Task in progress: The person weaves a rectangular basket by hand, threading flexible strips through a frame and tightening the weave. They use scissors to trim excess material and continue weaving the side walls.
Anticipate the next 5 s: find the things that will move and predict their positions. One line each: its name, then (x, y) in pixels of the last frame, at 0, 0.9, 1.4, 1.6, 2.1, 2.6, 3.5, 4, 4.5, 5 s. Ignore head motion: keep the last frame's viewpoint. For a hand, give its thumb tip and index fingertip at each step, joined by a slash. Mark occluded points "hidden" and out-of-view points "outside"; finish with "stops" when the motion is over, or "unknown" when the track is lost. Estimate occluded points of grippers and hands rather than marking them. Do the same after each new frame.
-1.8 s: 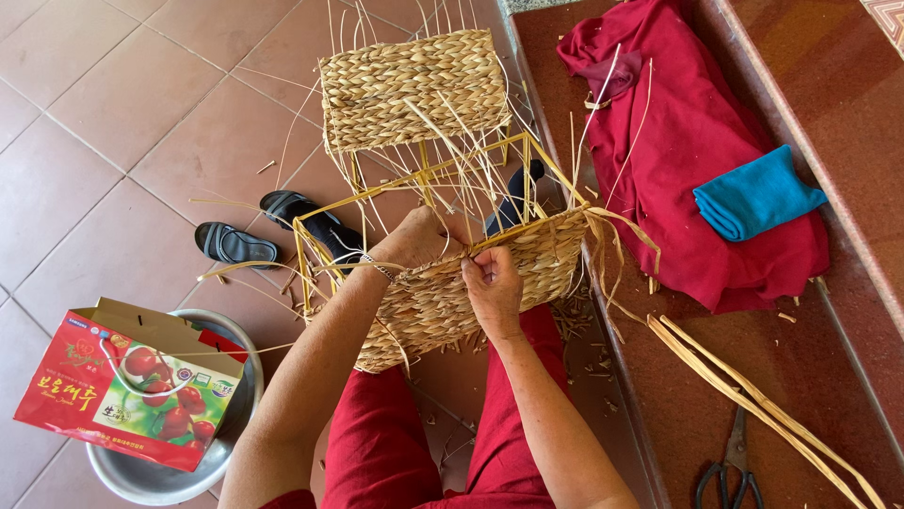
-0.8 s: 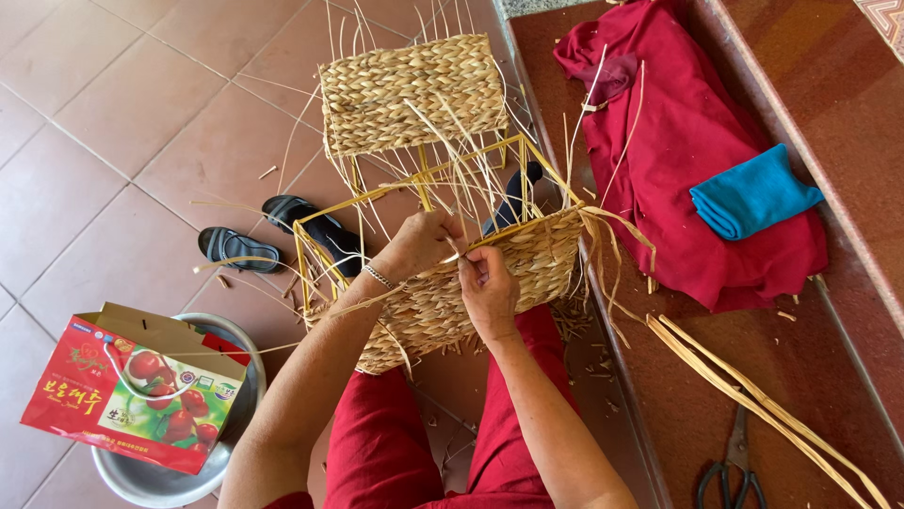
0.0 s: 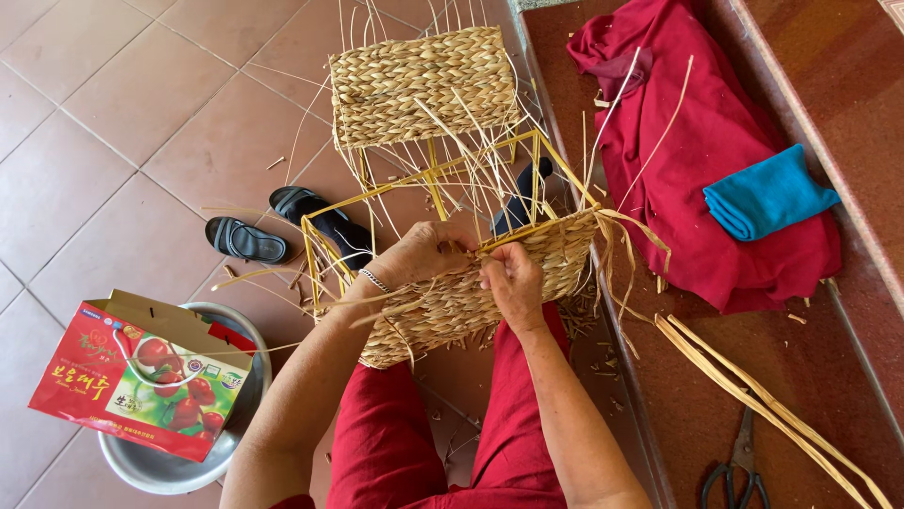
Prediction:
black-handled scissors: (742, 455) (742, 455) (735, 463) (737, 460) (685, 411) (630, 466) (412, 382) (419, 374) (424, 367) (431, 350)
short dried straw strip: (395, 307) (405, 342) (415, 331) (416, 330) (416, 315) (403, 360) (387, 391) (388, 395) (389, 399) (387, 405)
long dried straw strip: (780, 406) (780, 406) (780, 406) (780, 406) (709, 324) (619, 384) hidden hidden hidden hidden
left hand: (466, 261)/(472, 248) (398, 321)/(401, 310) (402, 319)/(398, 311) (408, 305)/(406, 301) (409, 296)/(412, 299) (399, 395)/(409, 400) (380, 438)/(392, 443) (380, 443)/(391, 450) stops
right hand: (487, 258)/(489, 261) (694, 428)/(704, 426) (718, 464)/(753, 464) (704, 432)/(732, 433) (750, 396)/(690, 356) (684, 433)/(636, 449) (502, 350)/(461, 358) (503, 353)/(462, 361) (487, 353)/(460, 357) (484, 341)/(455, 340)

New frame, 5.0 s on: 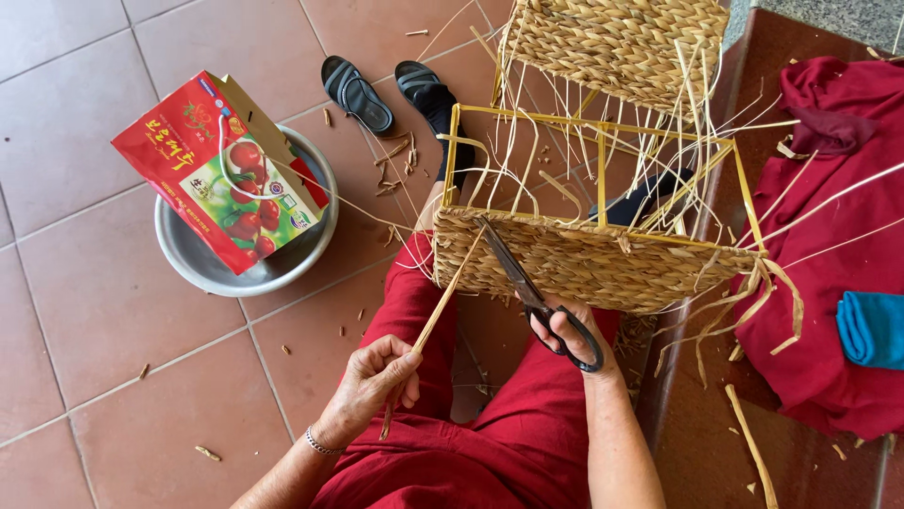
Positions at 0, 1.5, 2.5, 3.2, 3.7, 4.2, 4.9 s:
black-handled scissors: (537, 303) (529, 285) (671, 402) outside outside stops
short dried straw strip: (431, 322) (428, 330) (434, 353) (489, 376) (512, 395) (560, 405) (562, 406)
left hand: (412, 354)/(415, 364) (410, 364)/(411, 375) (419, 378)/(425, 378) (478, 388)/(485, 385) (499, 411)/(506, 406) (520, 417)/(525, 409) (506, 417)/(514, 406)
right hand: (561, 317)/(518, 299) (562, 297)/(499, 289) (653, 418)/(653, 398) outside (661, 494)/(676, 497) (606, 400)/(595, 396) (608, 396)/(616, 387)

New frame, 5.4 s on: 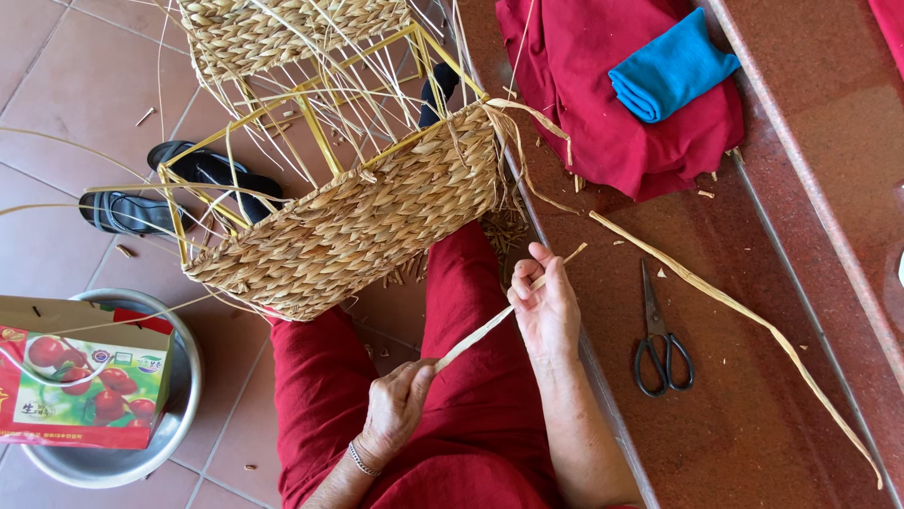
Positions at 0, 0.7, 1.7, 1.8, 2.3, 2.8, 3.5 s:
short dried straw strip: (494, 321) (487, 312) (487, 301) (486, 301) (491, 311) (521, 280) (460, 282)
left hand: (432, 373)/(432, 362) (431, 374)/(430, 356) (444, 368)/(446, 368) (440, 373)/(443, 373) (428, 402)/(432, 402) (419, 356)/(421, 346) (374, 180)/(371, 171)
right hand: (561, 264)/(536, 251) (504, 291)/(500, 275) (485, 298)/(477, 299) (495, 287)/(487, 287) (548, 238)/(540, 235) (542, 205)/(534, 200) (429, 207)/(427, 208)

